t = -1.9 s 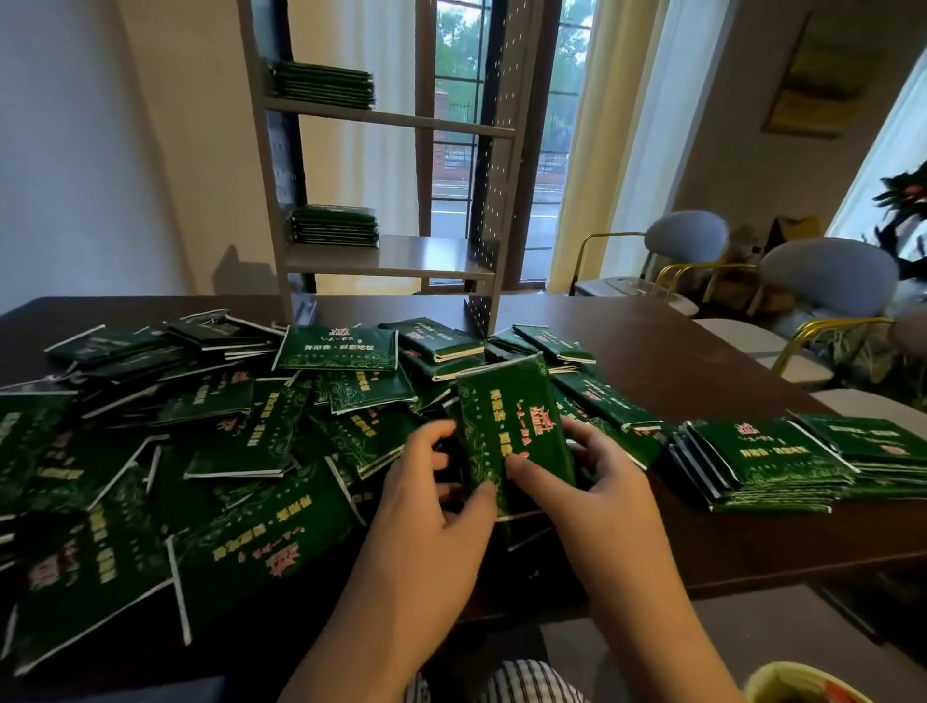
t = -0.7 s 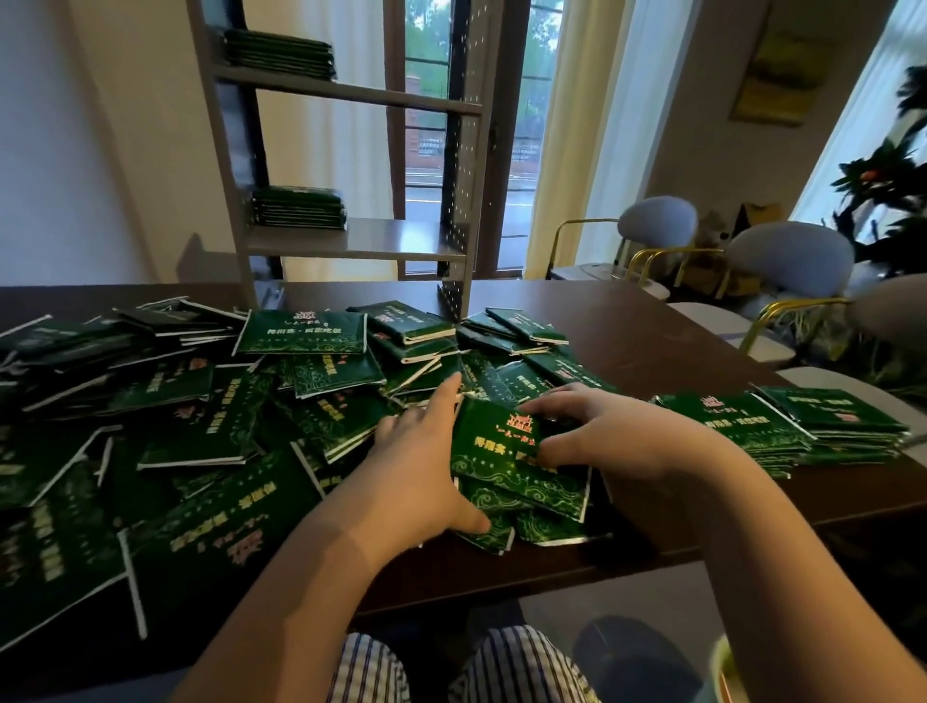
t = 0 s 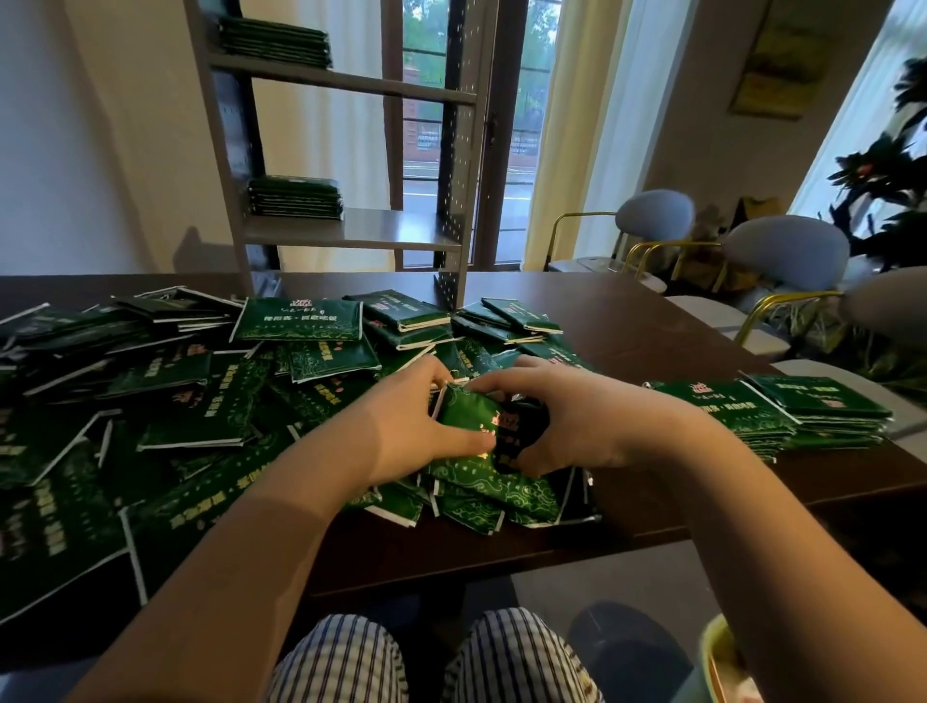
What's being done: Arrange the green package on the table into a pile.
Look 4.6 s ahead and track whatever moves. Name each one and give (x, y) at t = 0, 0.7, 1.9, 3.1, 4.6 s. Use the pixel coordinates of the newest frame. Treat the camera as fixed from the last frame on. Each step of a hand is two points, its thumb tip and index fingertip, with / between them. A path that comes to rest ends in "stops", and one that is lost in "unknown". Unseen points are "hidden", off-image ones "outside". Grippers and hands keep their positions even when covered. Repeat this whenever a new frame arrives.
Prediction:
bunch of green packets: (492, 452) (500, 388) (551, 437) (554, 435) (439, 426)
left hand: (499, 440)/(464, 384) (482, 411)/(486, 331) (558, 424)/(511, 362) (525, 472)/(515, 372) (419, 419)/(383, 415)
right hand: (515, 467)/(457, 382) (521, 410)/(513, 342) (544, 442)/(576, 460) (571, 479)/(603, 363) (439, 446)/(451, 449)

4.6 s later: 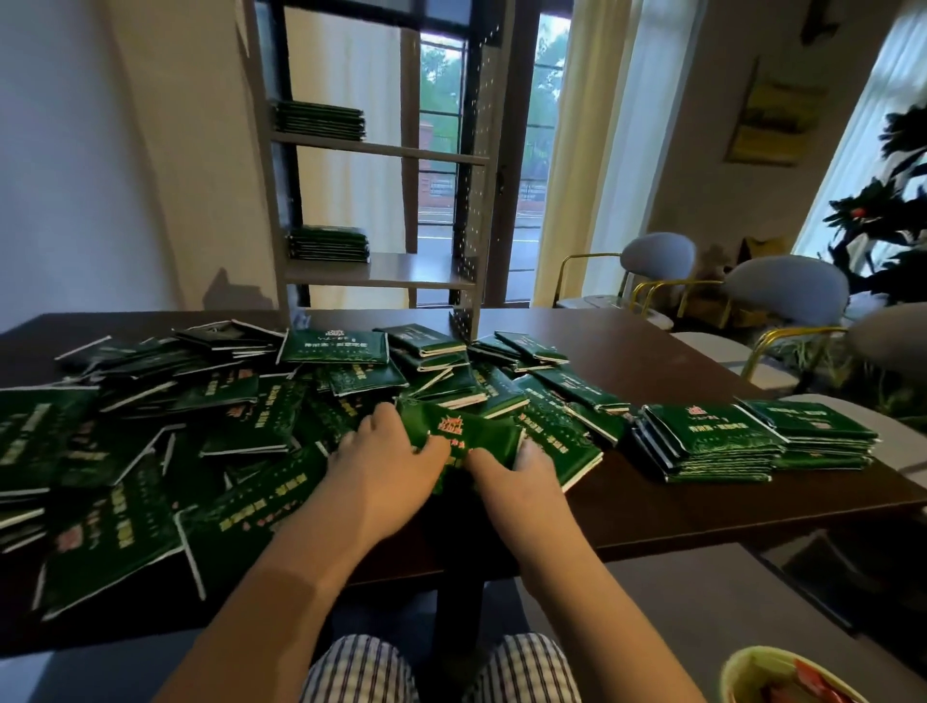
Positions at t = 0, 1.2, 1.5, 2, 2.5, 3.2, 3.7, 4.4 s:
bunch of green packets: (458, 439) (484, 476) (485, 473) (481, 473) (591, 468) (761, 488) (741, 486) (708, 451)
left hand: (440, 433)/(408, 431) (470, 527)/(446, 417) (464, 516)/(432, 396) (461, 501)/(424, 401) (565, 469)/(552, 455) (756, 479)/(694, 508) (718, 471)/(668, 466) (678, 441)/(629, 437)
right hand: (459, 454)/(468, 461) (507, 515)/(516, 397) (513, 515)/(516, 405) (520, 493)/(524, 409) (647, 470)/(664, 451) (826, 478)/(832, 472) (806, 474)/(811, 470) (765, 432)/(788, 437)

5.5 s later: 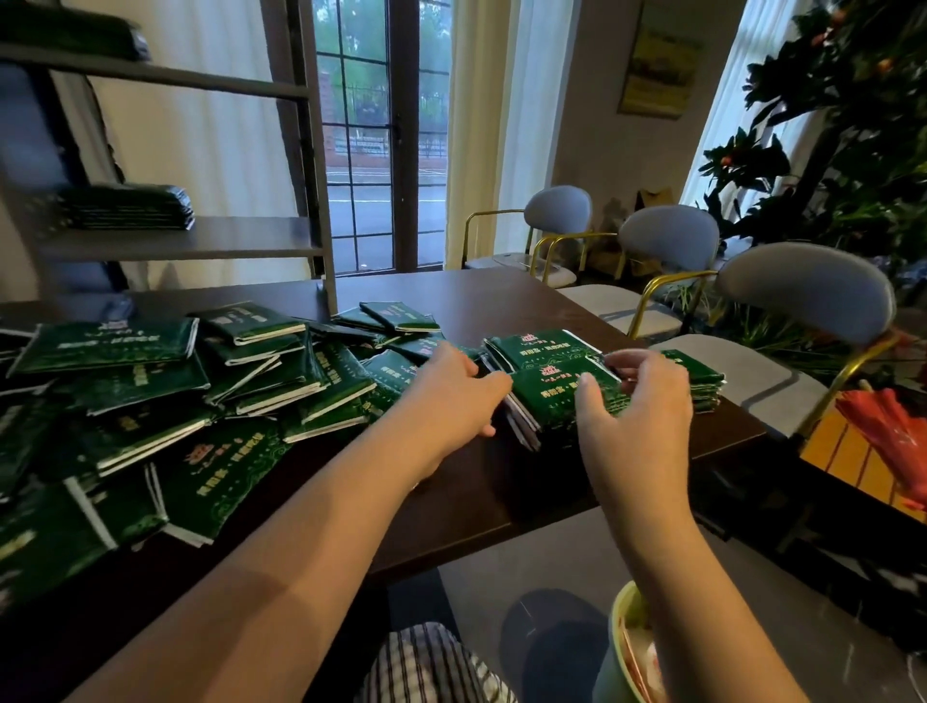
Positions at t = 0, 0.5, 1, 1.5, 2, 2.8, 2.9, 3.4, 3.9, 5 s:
bunch of green packets: (394, 374) (394, 374) (392, 414) (378, 434) (381, 437) (365, 438) (361, 433) (364, 391) (343, 361) (334, 418)
left hand: (502, 372)/(474, 369) (380, 436)/(351, 396) (378, 403)/(348, 376) (375, 423)/(333, 376) (365, 403)/(322, 369) (388, 420)/(357, 388) (386, 418)/(362, 387) (378, 415)/(347, 321) (337, 418)/(300, 336) (368, 470)/(325, 347)
right hand: (584, 372)/(611, 350) (387, 351)/(420, 341) (383, 333)/(407, 353) (366, 372)/(406, 374) (351, 388)/(388, 390) (370, 403)/(369, 410) (369, 404)/(371, 406) (376, 384)/(369, 366) (388, 375)/(431, 332) (345, 386)/(430, 318)

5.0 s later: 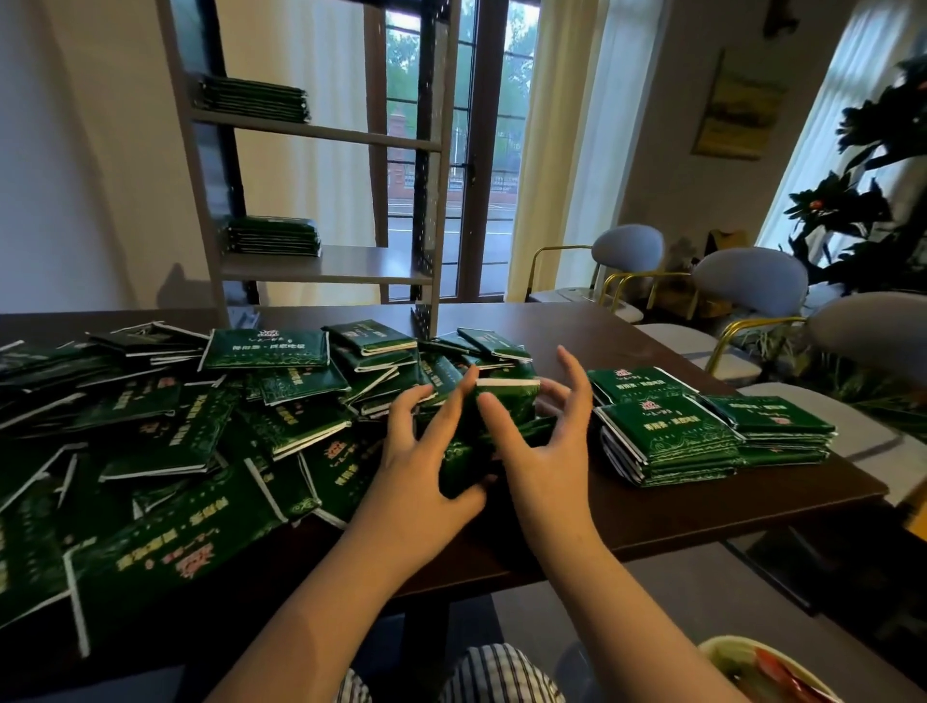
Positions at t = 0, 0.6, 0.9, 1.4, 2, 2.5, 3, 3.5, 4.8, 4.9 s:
bunch of green packets: (485, 428) (476, 435) (473, 434) (476, 436) (453, 428) (485, 422) (726, 408) (812, 466) (769, 430) (771, 429)
left hand: (490, 480)/(475, 366) (472, 476)/(423, 366) unknown
right hand: (487, 401)/(555, 347) (527, 382)/(507, 400) (509, 386)/(521, 375) (504, 394)/(502, 402) (476, 426)/(480, 393) (530, 416)/(535, 390) (801, 390)/(783, 399) (862, 451)/(866, 471) (817, 414)/(825, 435) (820, 415)/(832, 433)

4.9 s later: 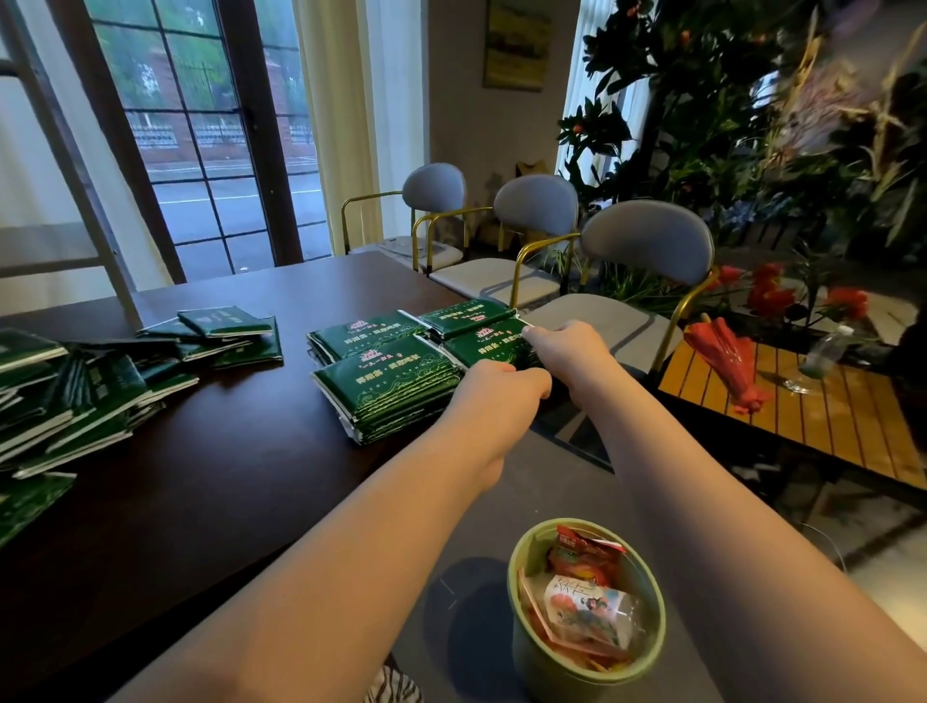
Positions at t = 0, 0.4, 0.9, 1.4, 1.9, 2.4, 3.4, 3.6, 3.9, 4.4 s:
bunch of green packets: (220, 335) (220, 335) (220, 335) (220, 335) (227, 330) (218, 325) (139, 331) (131, 426) (106, 454) (105, 494)
left hand: (547, 393)/(540, 398) (499, 362)/(505, 354) (82, 340)/(99, 348) (118, 299)/(103, 281) (141, 315)/(138, 315) (169, 341)/(169, 345) (116, 376)/(95, 300) (107, 489)/(92, 410) (117, 527)/(47, 414) (118, 544)/(14, 444)
right hand: (528, 326)/(548, 338) (455, 283)/(483, 275) (179, 346)/(223, 318) (188, 302)/(240, 290) (204, 302)/(241, 313) (189, 320)/(231, 325) (149, 375)/(149, 300) (146, 474)/(133, 391) (132, 510)/(94, 372) (147, 403)/(162, 420)

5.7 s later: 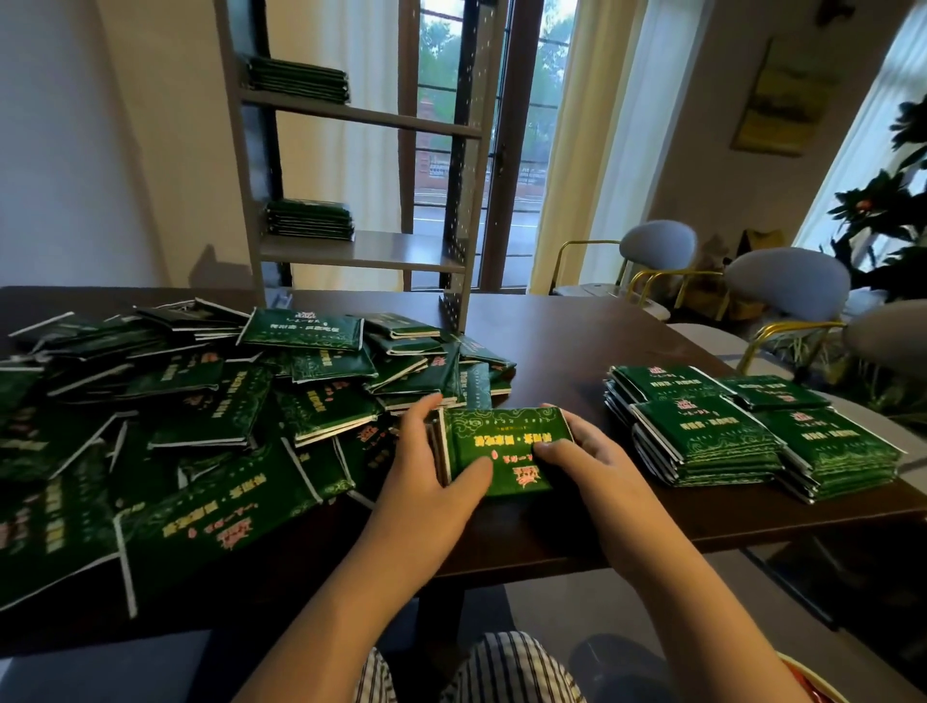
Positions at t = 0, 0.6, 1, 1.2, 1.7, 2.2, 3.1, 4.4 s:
bunch of green packets: (505, 449) (516, 476) (516, 476) (516, 476) (516, 476) (516, 476) (553, 491) (555, 407)
small bunch of green packets: (420, 374) (420, 374) (433, 376) (435, 378) (454, 377) (532, 408) (563, 462) (553, 378)
left hand: (483, 456)/(458, 397) (481, 428)/(449, 389) (441, 396)/(419, 375) (441, 401)/(423, 381) (438, 351)/(435, 364) (508, 391)/(489, 365) (553, 531)/(490, 420) (512, 432)/(526, 362)
right hand: (535, 447)/(527, 413) (539, 403)/(545, 375) (434, 347)/(454, 350) (438, 352)/(454, 356) (457, 358)/(467, 360) (545, 396)/(553, 399) (573, 446)/(575, 454) (567, 374)/(560, 377)

